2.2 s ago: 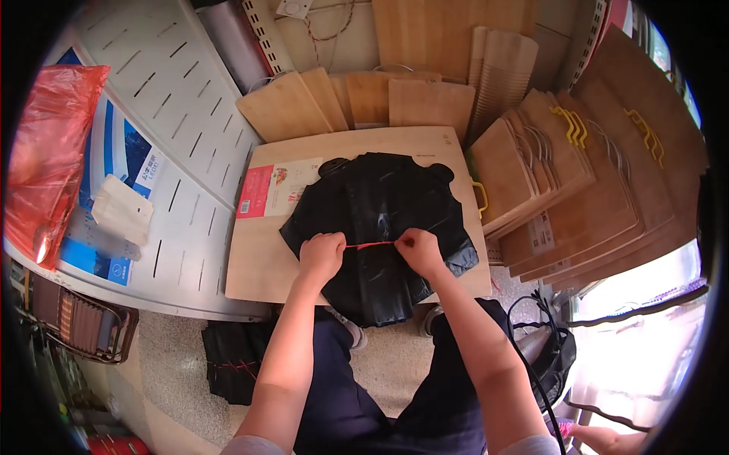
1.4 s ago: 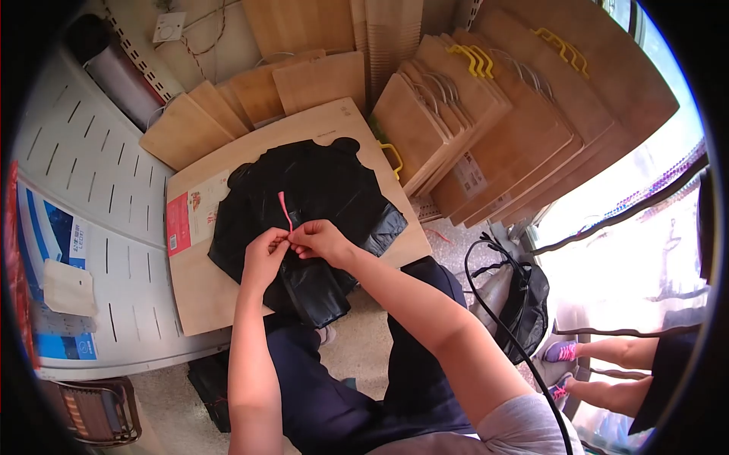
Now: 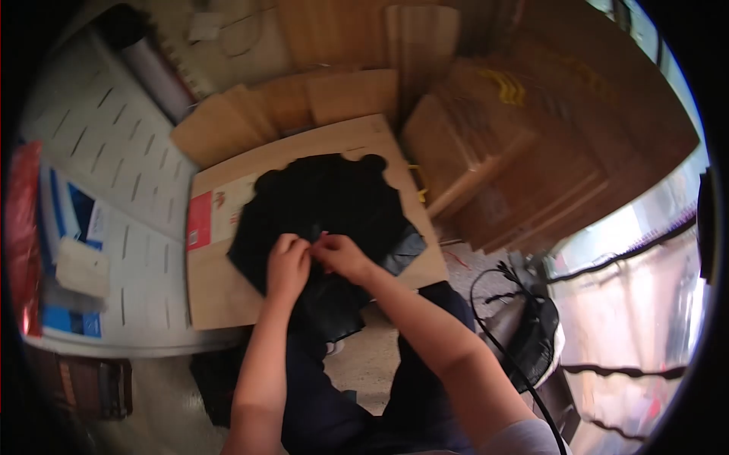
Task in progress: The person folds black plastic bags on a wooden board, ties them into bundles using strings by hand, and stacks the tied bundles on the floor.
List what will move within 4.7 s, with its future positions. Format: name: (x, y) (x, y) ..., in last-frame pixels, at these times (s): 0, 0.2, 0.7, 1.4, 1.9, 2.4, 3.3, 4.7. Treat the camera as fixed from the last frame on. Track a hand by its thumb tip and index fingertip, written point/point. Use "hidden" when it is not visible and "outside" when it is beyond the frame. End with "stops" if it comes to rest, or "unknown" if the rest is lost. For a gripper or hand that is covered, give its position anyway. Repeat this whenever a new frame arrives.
folded black plastic bag bundle: (323, 267) (318, 268) (315, 267) (298, 257) (252, 377) (216, 410) (214, 398) (214, 398)
red string: (313, 246) (313, 252) (318, 257) (308, 246) (261, 345) (219, 407) hidden (217, 402)
black plastic bag: (330, 210) (330, 210) (330, 210) (330, 210) (330, 210) (330, 210) (330, 210) (327, 231)
left hand: (305, 253)/(306, 246) (307, 256)/(306, 254) (299, 258)/(292, 257) (303, 276)/(293, 258) (259, 406)/(241, 368) (228, 434)/(216, 418) (236, 344)/(217, 327) (296, 326)/(283, 332)
right hand: (312, 250)/(311, 255) (315, 247)/(312, 252) (325, 256)/(327, 242) (307, 238)/(303, 241) (293, 252)/(280, 261) (321, 241)/(314, 242) (473, 242)/(466, 238) (343, 300)/(336, 306)

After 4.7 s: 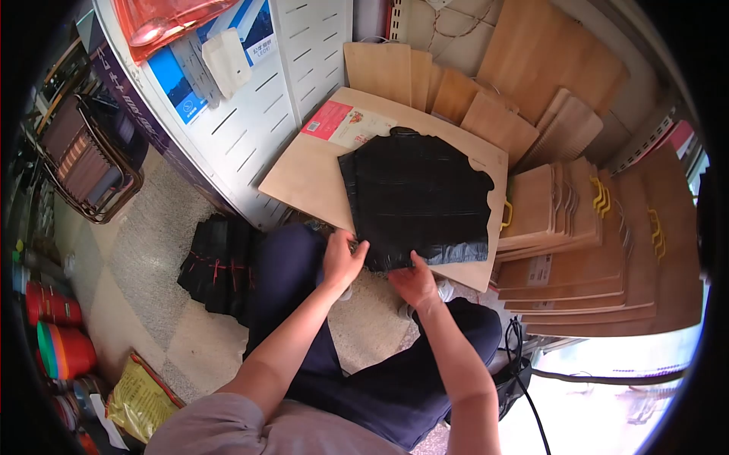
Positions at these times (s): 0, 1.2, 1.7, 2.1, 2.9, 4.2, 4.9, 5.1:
black plastic bag: (416, 202) (424, 203) (419, 220) (399, 206) (419, 197) (417, 193) (414, 200) (407, 197)
left hand: (365, 243)/(350, 240) (397, 210)/(403, 212) (357, 183)/(361, 176) (365, 242)/(370, 235) (363, 227)/(363, 217) (376, 210)/(384, 203) (400, 225)/(421, 208) (402, 223)/(427, 207)
right hand: (415, 250)/(401, 253) (446, 246)/(444, 238) (448, 269)/(452, 258) (465, 196)/(474, 174) (464, 240)/(471, 234) (464, 250)/(464, 238) (481, 226)/(491, 215) (526, 243)/(527, 238)

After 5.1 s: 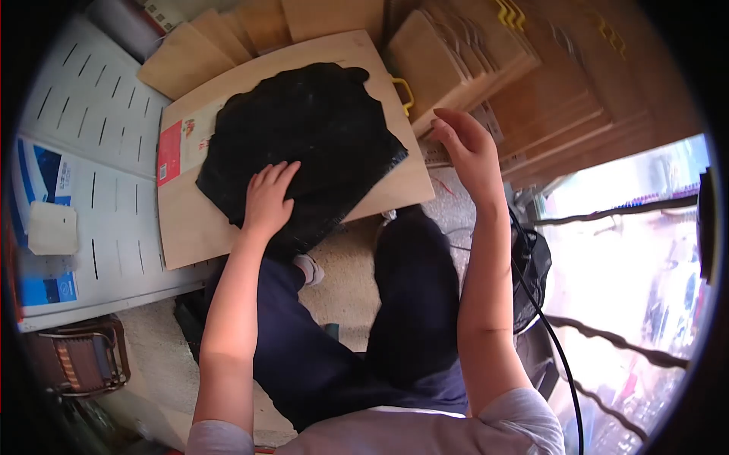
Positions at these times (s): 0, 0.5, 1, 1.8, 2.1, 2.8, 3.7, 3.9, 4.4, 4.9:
black plastic bag: (298, 146) (301, 146) (304, 139) (287, 137) (290, 140) (273, 151) (292, 123) (302, 137) (280, 135) (282, 131)
left hand: (287, 199)/(297, 163) (288, 195)/(302, 167) (275, 199)/(283, 172) (295, 154)/(289, 137) (320, 146)/(318, 126) (250, 141)/(241, 98) (259, 119)/(257, 107) (261, 173)/(266, 144) (282, 181)/(273, 153) (281, 195)/(279, 155)
right hand: (437, 126)/(436, 116) (494, 222)/(485, 211) (398, 152)/(372, 174) (327, 80)/(325, 78) (332, 74)/(330, 76) (338, 126)/(324, 116) (352, 103)/(351, 92) (370, 127)/(355, 112) (337, 207)/(322, 142) (335, 183)/(310, 143)

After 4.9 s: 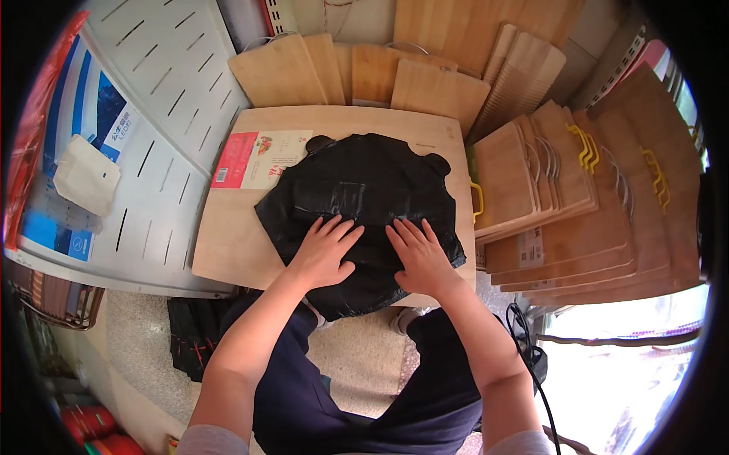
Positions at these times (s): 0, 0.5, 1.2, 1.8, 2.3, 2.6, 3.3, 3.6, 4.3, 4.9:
black plastic bag: (370, 205) (370, 229) (369, 210) (388, 209) (399, 203) (364, 232) (358, 235) (377, 231) (365, 234) (373, 236)
red string: hidden hidden hidden hidden (480, 278) (480, 278) (465, 280) (451, 309) (395, 249) (351, 230)
left hand: (347, 263)/(359, 226) (315, 236)/(316, 221) (308, 196)/(298, 200) (359, 204)/(355, 184) (358, 218)/(351, 205) (354, 240)/(352, 224) (355, 247)/(350, 226) (373, 235)/(369, 219) (345, 253)/(359, 219) (361, 240)/(347, 229)
right hand: (401, 271)/(393, 227) (431, 251)/(424, 234) (438, 204)/(449, 191) (436, 203)/(449, 187) (511, 263)/(505, 257) (441, 311)/(437, 314) (444, 277)/(446, 275) (439, 307)/(439, 307) (376, 250)/(369, 237) (407, 234)/(403, 231)

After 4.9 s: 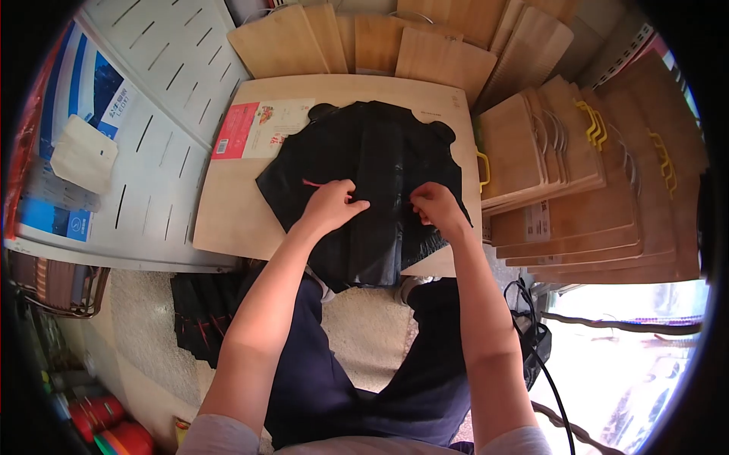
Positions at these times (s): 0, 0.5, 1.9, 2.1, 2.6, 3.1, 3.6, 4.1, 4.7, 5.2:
black plastic bag: (378, 202) (367, 200) (362, 207) (363, 210) (371, 214) (368, 216) (361, 210) (365, 206) (368, 207) (371, 208)
red string: (355, 196) (337, 180) (369, 193) (360, 206) (371, 191) (371, 206) (379, 194) (381, 186) (378, 188) (385, 189)
left hand: (366, 206)/(351, 195) (316, 171)/(312, 172) (355, 178)/(356, 180) (358, 177)/(363, 177) (367, 193)/(367, 195) (360, 222)/(360, 220) (369, 191)/(373, 187) (373, 198)/(370, 196) (372, 202)/(373, 199) (377, 198)/(376, 194)
right hand: (413, 200)/(409, 197) (409, 187)/(401, 185) (382, 192)/(374, 191) (374, 201)/(369, 197) (381, 193)/(383, 193) (388, 203)/(384, 205) (380, 195)/(374, 200) (384, 193)/(380, 198) (381, 200)/(380, 203) (383, 203)/(383, 203)

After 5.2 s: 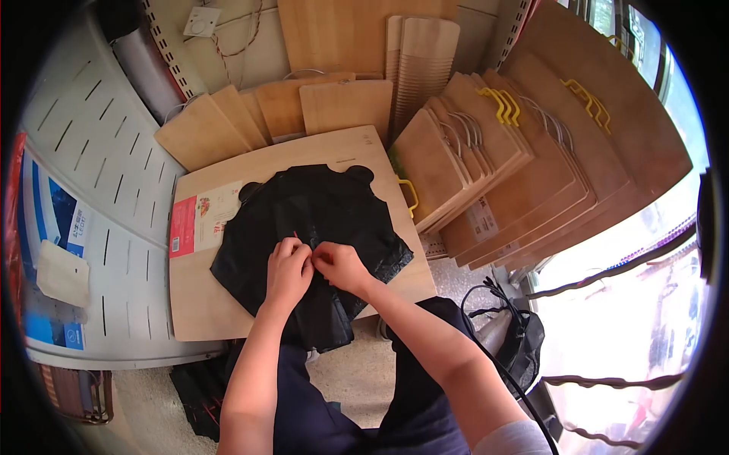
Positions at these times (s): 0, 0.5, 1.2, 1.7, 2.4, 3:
black plastic bag: (310, 268) (307, 270) (306, 273) (306, 272) (283, 260) (302, 341)
red string: (310, 250) (317, 254) (311, 262) (314, 264) (296, 258) (316, 338)
left hand: (309, 259)/(306, 256) (307, 262)/(304, 260) (298, 266)/(298, 264) (297, 269)/(297, 266) (289, 288)/(286, 274) (306, 372)/(293, 339)
right hand: (315, 261)/(317, 261) (317, 256)/(314, 260) (320, 266)/(317, 255) (325, 268)/(325, 253) (302, 257)/(302, 256) (303, 275)/(293, 272)

